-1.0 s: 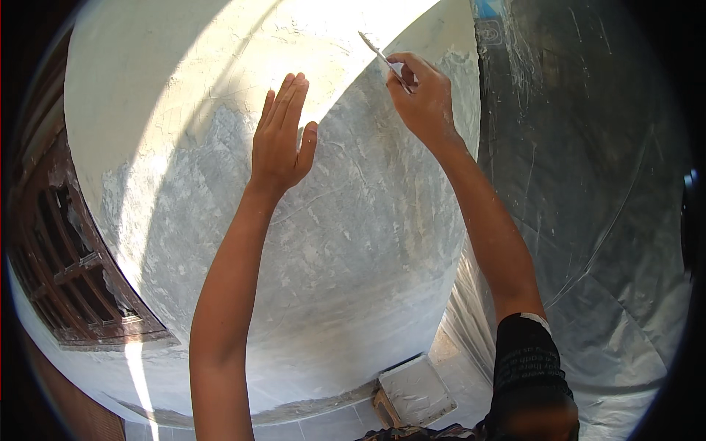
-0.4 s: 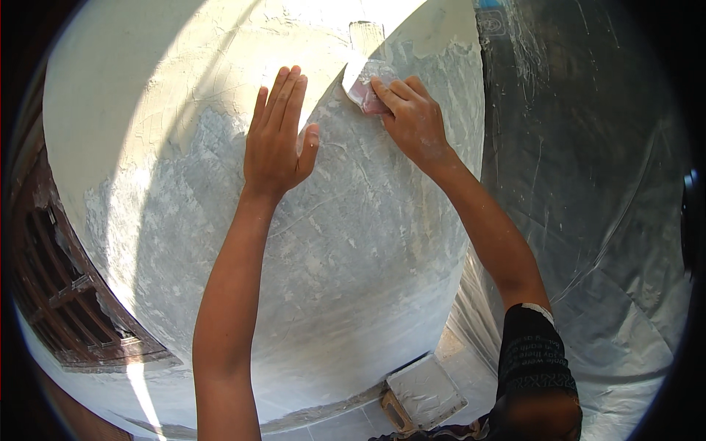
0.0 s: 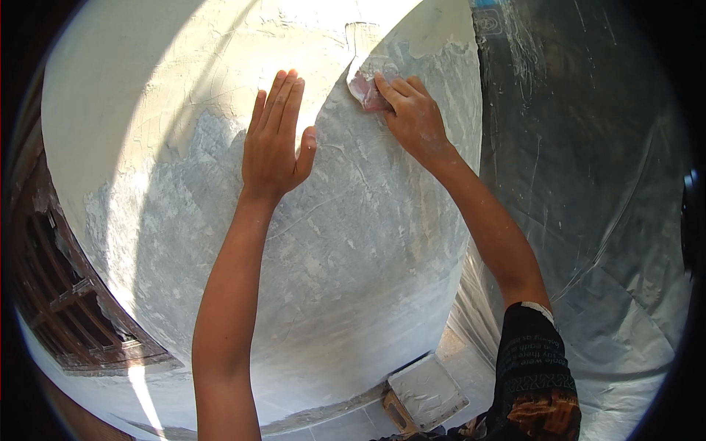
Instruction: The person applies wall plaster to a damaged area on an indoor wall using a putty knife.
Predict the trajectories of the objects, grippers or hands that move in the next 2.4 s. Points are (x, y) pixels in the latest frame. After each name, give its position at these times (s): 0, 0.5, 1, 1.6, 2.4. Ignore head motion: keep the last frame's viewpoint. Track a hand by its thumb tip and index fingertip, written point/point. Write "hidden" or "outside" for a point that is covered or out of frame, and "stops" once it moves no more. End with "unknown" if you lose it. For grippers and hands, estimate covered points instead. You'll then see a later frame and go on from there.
pink plaster-coated putty knife: (372, 85) (366, 102) (358, 104) (376, 50) (349, 121)
right hand: (387, 97)/(379, 75) (385, 112)/(372, 89) (380, 111)/(364, 86) (389, 72)/(378, 49) (371, 135)/(366, 105)

